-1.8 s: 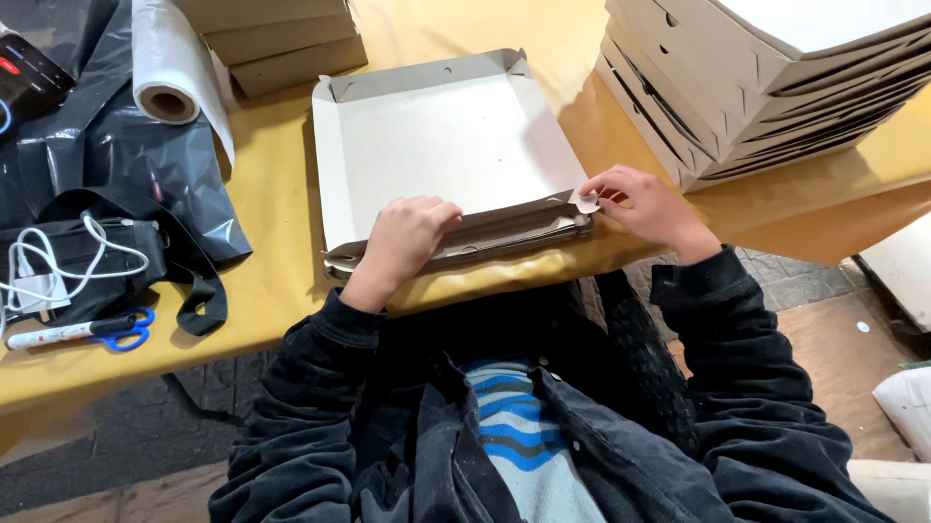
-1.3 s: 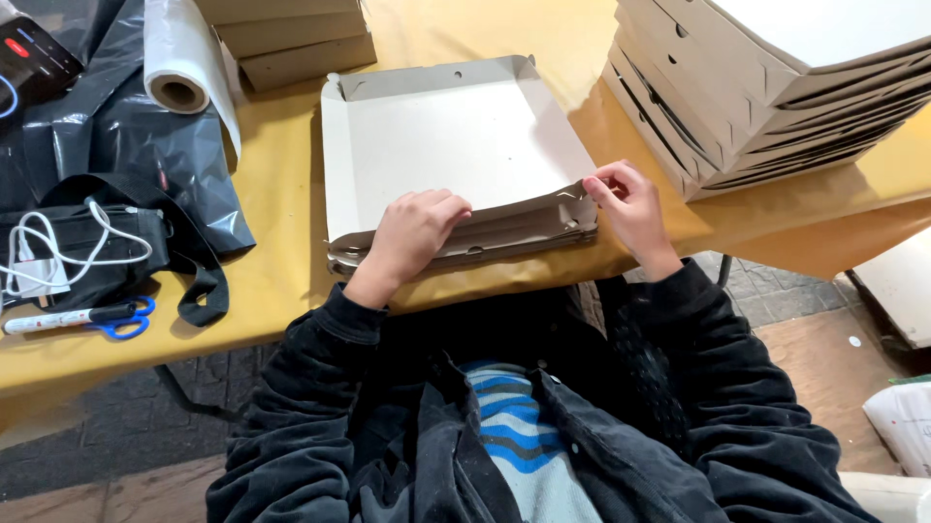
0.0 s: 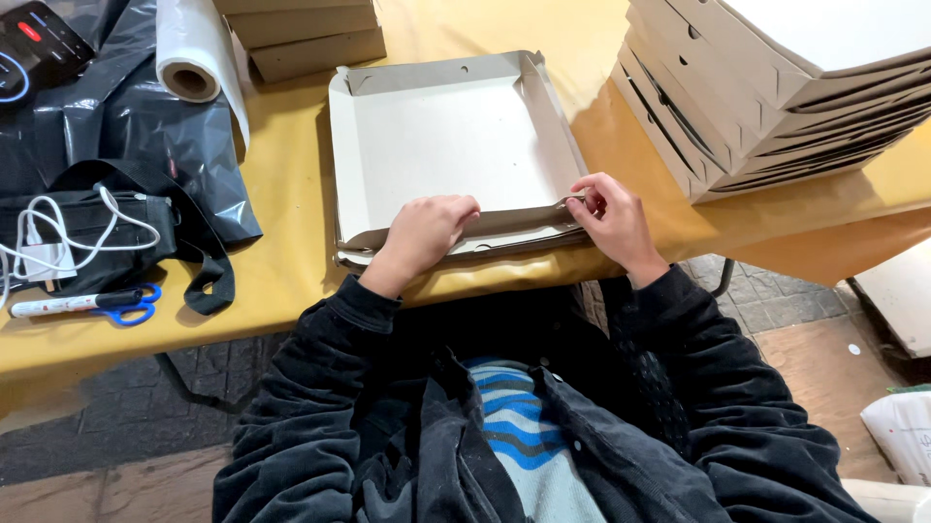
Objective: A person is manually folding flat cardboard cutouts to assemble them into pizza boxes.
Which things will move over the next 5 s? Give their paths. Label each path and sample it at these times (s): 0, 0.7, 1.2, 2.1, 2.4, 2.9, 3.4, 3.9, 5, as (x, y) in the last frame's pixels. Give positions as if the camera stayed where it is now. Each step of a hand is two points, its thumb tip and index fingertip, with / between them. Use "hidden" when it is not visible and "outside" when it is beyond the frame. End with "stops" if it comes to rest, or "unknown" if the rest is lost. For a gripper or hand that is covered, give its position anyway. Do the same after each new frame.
left hand: (472, 217)/(472, 216) (471, 220)/(477, 215) (391, 244)/(397, 236) (466, 285)/(464, 280) (463, 266)/(480, 232) (461, 254)/(482, 234) (457, 253)/(475, 228) (461, 252)/(475, 237) (450, 248)/(468, 217)
right hand: (568, 200)/(574, 192) (569, 201)/(572, 193) (578, 195)/(579, 193) (597, 187)/(603, 165) (557, 211)/(551, 185) (480, 262)/(463, 249) (479, 265)/(469, 254) (480, 269)/(468, 257) (465, 263)/(462, 229)

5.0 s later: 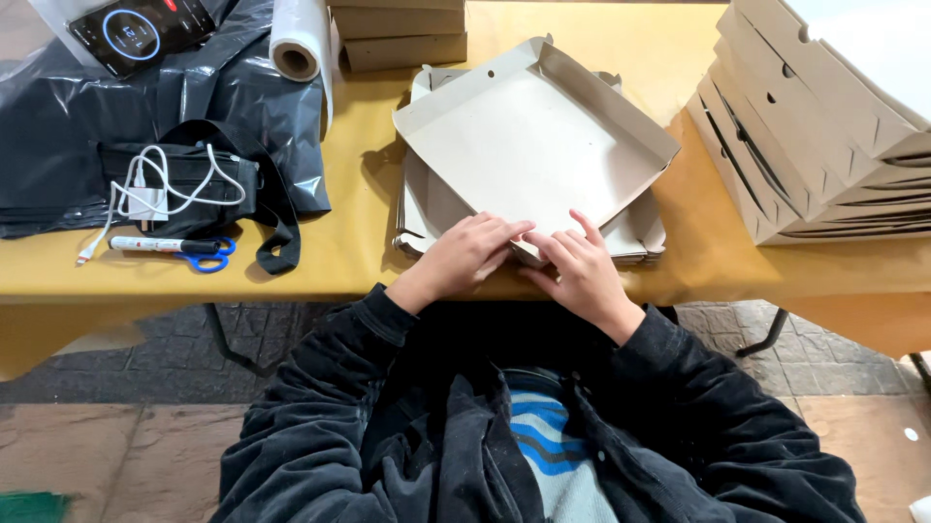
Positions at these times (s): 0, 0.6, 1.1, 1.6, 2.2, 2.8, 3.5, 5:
cardboard pizza box tray: (534, 147) (554, 165) (553, 170) (551, 165) (541, 165) (542, 154) (552, 146) (578, 185)
left hand: (508, 251)/(532, 223) (440, 226)/(456, 211) (442, 245)/(454, 241) (458, 249)/(467, 255) (511, 275)/(523, 273) (515, 261)/(536, 250) (518, 247)/(543, 242) (443, 218)/(448, 218)
right hand: (522, 267)/(525, 234) (588, 288)/(585, 274) (652, 267)/(650, 265) (670, 231)/(669, 221) (641, 229)/(658, 186) (535, 275)/(528, 268) (546, 256)/(537, 247) (599, 311)/(598, 297)

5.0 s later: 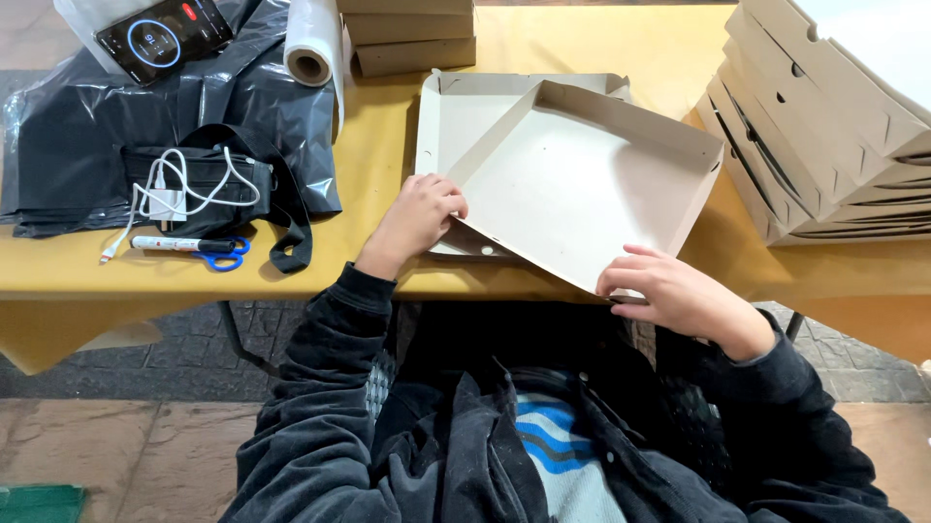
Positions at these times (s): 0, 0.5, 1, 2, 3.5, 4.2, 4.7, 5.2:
cardboard pizza box tray: (585, 186) (579, 174) (563, 178) (575, 169) (540, 164) (601, 77) outside outside
left hand: (451, 219)/(456, 219) (491, 264)/(486, 261) (514, 282)/(529, 284) (533, 265)/(544, 262) (501, 263)/(485, 235) (558, 233)/(529, 212) (872, 142)/(870, 97) outside
right hand: (606, 311)/(605, 297) (696, 257)/(674, 254) (689, 226)/(688, 198) (543, 281)/(536, 269) (609, 231)/(609, 209) (749, 144)/(753, 142) unknown

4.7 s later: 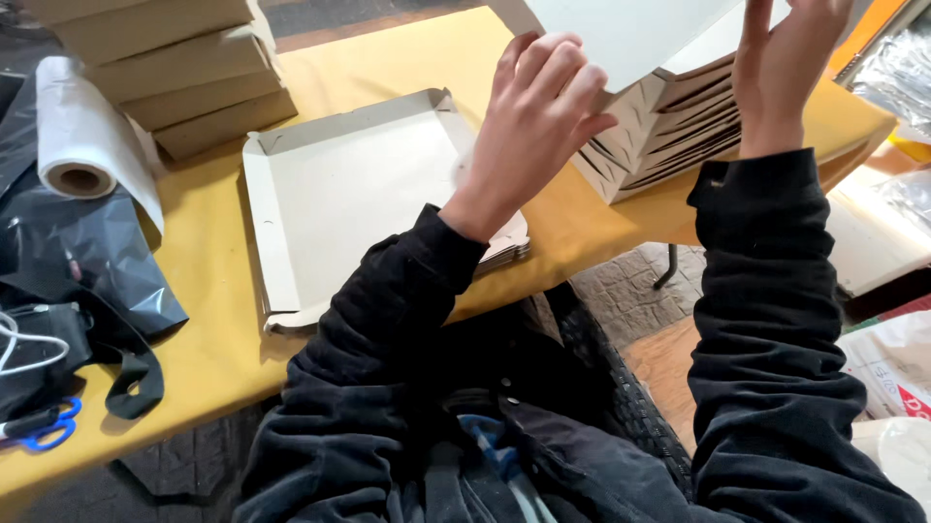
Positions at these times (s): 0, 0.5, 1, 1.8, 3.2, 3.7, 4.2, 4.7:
cardboard pizza box tray: (662, 17) (716, 1) outside outside stops
left hand: (614, 121)/(591, 89) (661, 55)/(639, 27) (686, 84)/(697, 20) (365, 303)/(362, 279) (331, 306)/(330, 300) (338, 295)/(341, 295) (348, 297)/(350, 294) (374, 293)/(371, 284)

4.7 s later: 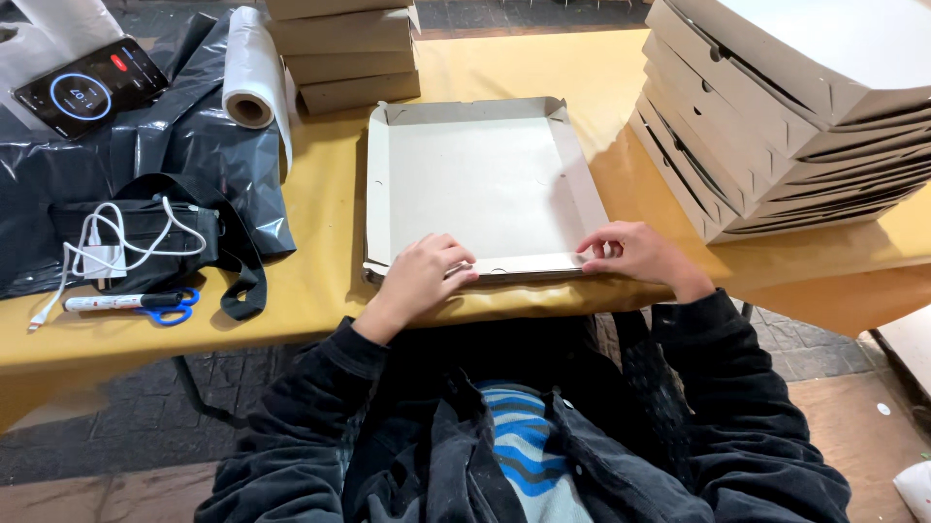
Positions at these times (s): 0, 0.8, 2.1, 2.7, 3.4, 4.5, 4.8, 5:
cardboard pizza box tray: (477, 186) (476, 188) (480, 178) (482, 180) (480, 178) (483, 180) (502, 183) (504, 192)
left hand: (475, 273)/(472, 265) (499, 267)/(502, 255) (503, 240)/(500, 238) (506, 243)/(505, 240) (506, 243)/(505, 241) (497, 257)/(497, 252) (451, 288)/(446, 275) (448, 301)/(442, 293)
right hand: (585, 272)/(580, 255) (586, 259)/(581, 244) (619, 219)/(618, 217) (614, 208)/(631, 185) (606, 209)/(618, 195) (608, 216)/(619, 185) (631, 212)/(636, 177) (640, 206)/(638, 167)

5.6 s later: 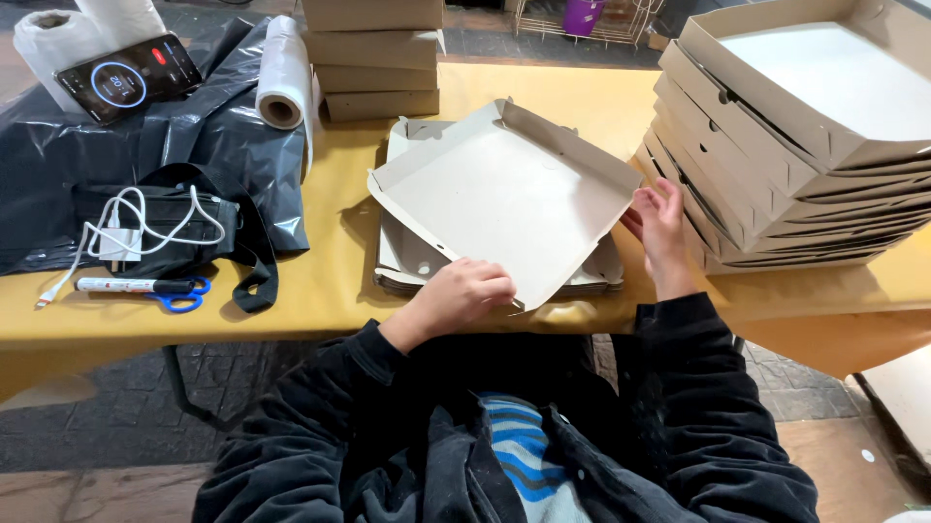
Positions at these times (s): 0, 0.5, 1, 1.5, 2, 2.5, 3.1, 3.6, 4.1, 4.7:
cardboard pizza box tray: (505, 200) (493, 189) (472, 183) (473, 182) (475, 180) (478, 181) (484, 182) (493, 180) (523, 197) (526, 217)
left hand: (515, 302)/(510, 295) (545, 279)/(540, 276) (534, 270)/(536, 265) (532, 267)/(538, 265) (534, 269)/(542, 264) (536, 273)/(542, 268) (535, 273)/(538, 271) (505, 269)/(517, 251) (449, 286)/(449, 275) (478, 317)/(478, 313)
right hand: (641, 190)/(663, 180) (585, 236)/(601, 198) (549, 275)/(565, 222) (546, 275)/(556, 230) (549, 274)/(563, 226) (552, 274)/(568, 224) (543, 274)/(568, 226) (590, 246)/(608, 208) (654, 231)/(660, 213) (666, 224)/(663, 230)

